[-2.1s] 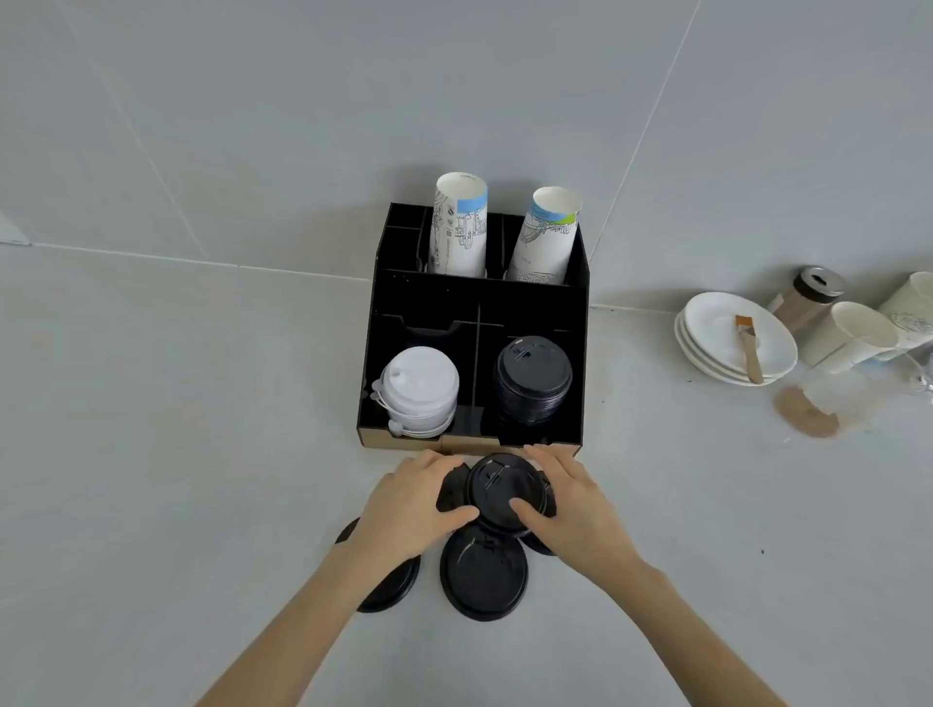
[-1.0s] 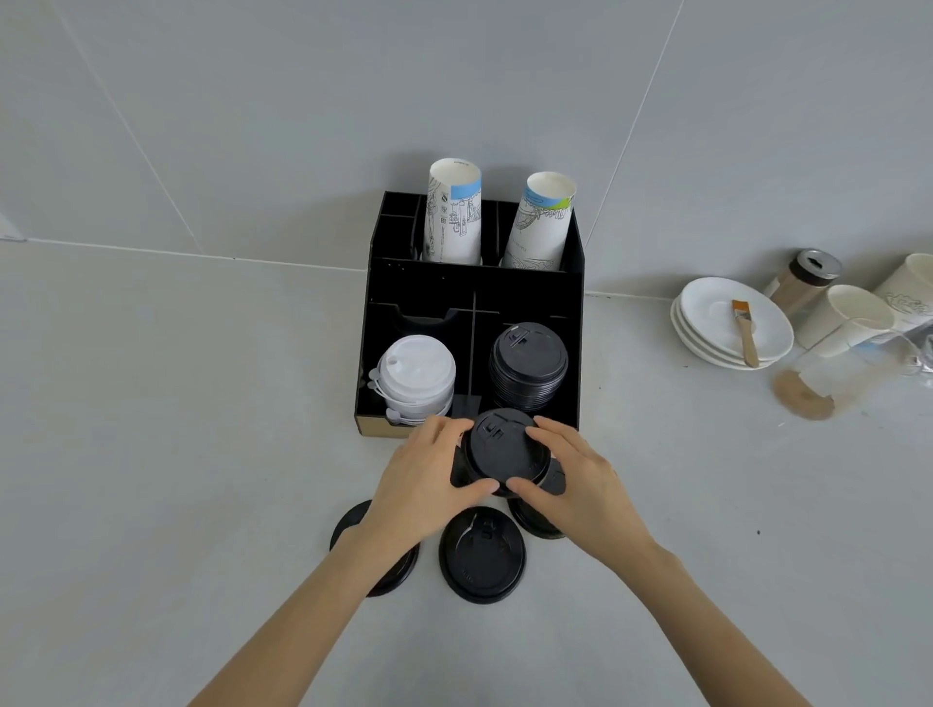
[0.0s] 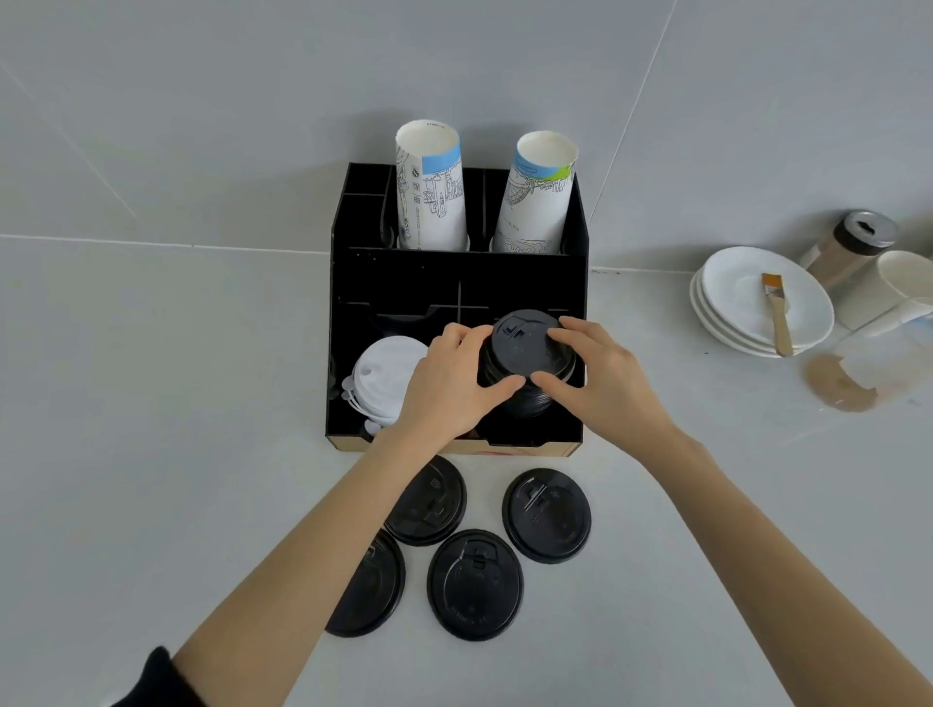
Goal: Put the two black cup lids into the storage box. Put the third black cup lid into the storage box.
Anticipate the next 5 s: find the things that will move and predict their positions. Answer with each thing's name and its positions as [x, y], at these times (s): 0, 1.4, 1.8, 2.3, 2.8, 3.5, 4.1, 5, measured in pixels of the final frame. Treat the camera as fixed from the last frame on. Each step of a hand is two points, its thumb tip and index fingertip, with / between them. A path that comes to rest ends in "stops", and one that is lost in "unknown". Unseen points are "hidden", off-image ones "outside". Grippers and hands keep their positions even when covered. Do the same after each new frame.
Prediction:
black cup lid: [547, 515] [547, 515] [546, 512] [546, 510] [554, 475] [538, 357] [525, 350] [524, 354]
left hand: [520, 372]/[492, 319] [518, 487]/[508, 435] [530, 527]/[515, 467] [532, 536]/[519, 470] [537, 510]/[521, 432] [523, 385]/[498, 319] [510, 371]/[488, 315] [441, 442]/[430, 393]
right hand: [533, 372]/[547, 325] [575, 485]/[588, 424] [561, 541]/[574, 478] [558, 551]/[569, 487] [568, 521]/[580, 452] [557, 392]/[564, 335] [541, 378]/[547, 327] [497, 439]/[499, 379]

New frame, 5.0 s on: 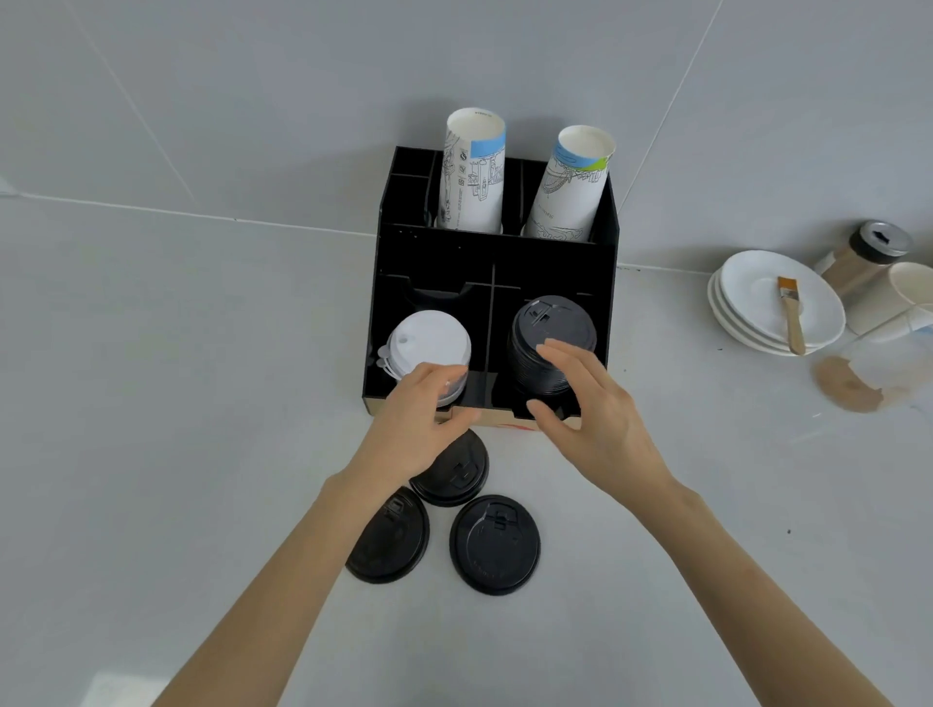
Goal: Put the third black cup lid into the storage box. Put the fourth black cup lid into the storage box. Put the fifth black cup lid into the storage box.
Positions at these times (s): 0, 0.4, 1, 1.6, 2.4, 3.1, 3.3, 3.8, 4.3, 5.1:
black cup lid: [494, 544] [494, 544] [494, 543] [499, 540] [554, 411] [556, 327] stops
left hand: [473, 405]/[464, 361] [444, 477]/[441, 430] [476, 548]/[471, 486] [482, 543]/[474, 483] [527, 436]/[515, 380] [553, 364]/[527, 321] [546, 362]/[525, 323] [543, 361]/[521, 320] [537, 358]/[517, 318] [428, 450]/[432, 420]
right hand: [528, 402]/[532, 347] [495, 487]/[497, 434] [501, 567]/[511, 493] [514, 550]/[526, 504] [584, 393]/[580, 358] [576, 305]/[568, 277] [569, 307]/[563, 278] [563, 314]/[561, 278] [566, 318]/[569, 279] [507, 452]/[503, 423]

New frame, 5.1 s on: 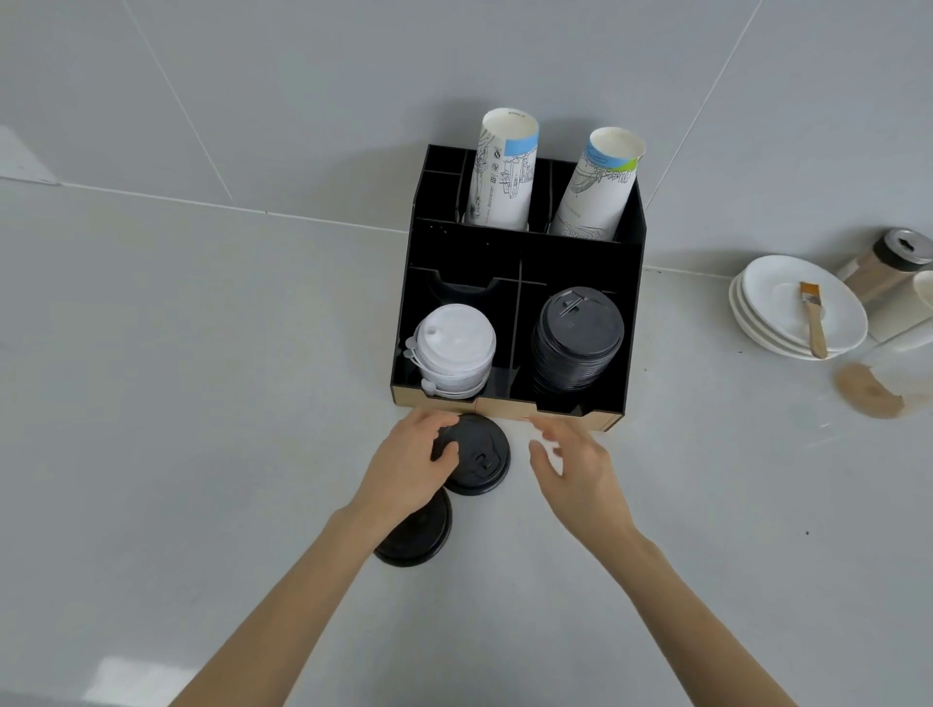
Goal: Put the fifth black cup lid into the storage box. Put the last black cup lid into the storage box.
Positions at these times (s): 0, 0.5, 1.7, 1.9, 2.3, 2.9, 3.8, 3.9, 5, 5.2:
black cup lid: [471, 453] [471, 453] [540, 442] [572, 410] [609, 338] [588, 318] stops
left hand: [455, 437]/[458, 410] [454, 446]/[445, 411] [515, 433]/[507, 424] [547, 412]/[536, 411] [586, 361]/[599, 376] [562, 332]/[603, 362] [516, 353]/[534, 355] [492, 368]/[507, 364] [377, 507]/[393, 506] [384, 500]/[399, 477]
right hand: [533, 442]/[529, 414] [502, 475]/[508, 455] [574, 435]/[581, 388] [608, 391]/[613, 351] [623, 306]/[612, 277] [583, 291]/[567, 271] [583, 291]/[575, 254] [565, 318]/[556, 277] [436, 522]/[441, 497] [442, 512]/[442, 482]

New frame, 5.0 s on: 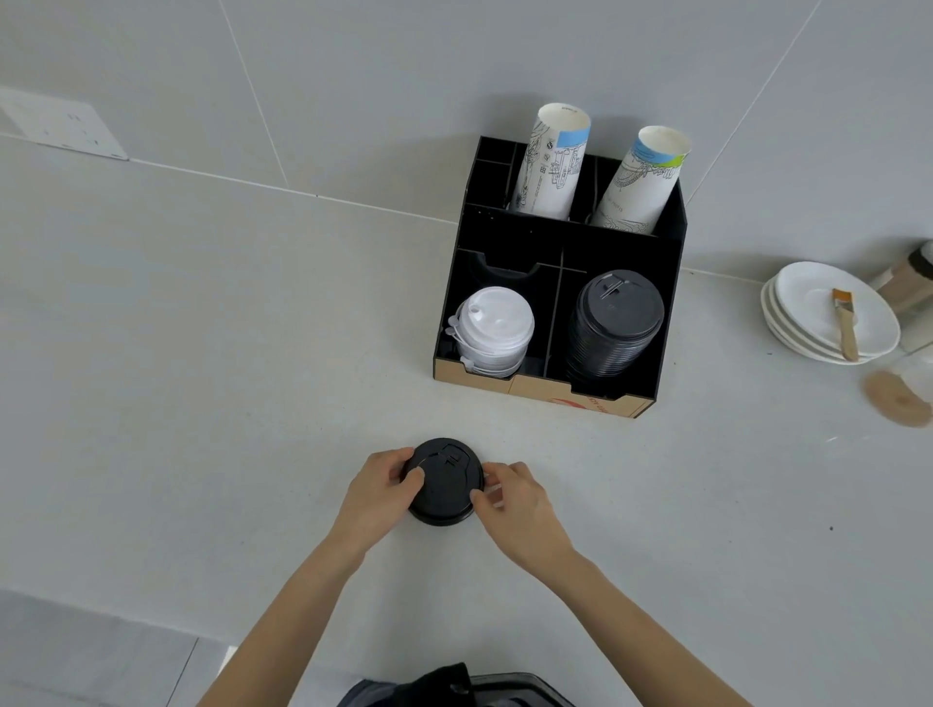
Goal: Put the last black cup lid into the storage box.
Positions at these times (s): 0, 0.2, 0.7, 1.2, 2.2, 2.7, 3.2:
black cup lid: [442, 481] [450, 471] [511, 425] [612, 350] [623, 301] stops
left hand: [421, 464]/[438, 462] [428, 457]/[441, 440] [486, 426]/[490, 399] [573, 367]/[576, 335] [608, 329]/[593, 296] [611, 330]/[592, 298] [629, 332]/[586, 274]
right hand: [473, 485]/[476, 464] [479, 475]/[479, 450] [547, 422]/[545, 392] [651, 340]/[649, 308] [649, 291]/[645, 265] stops

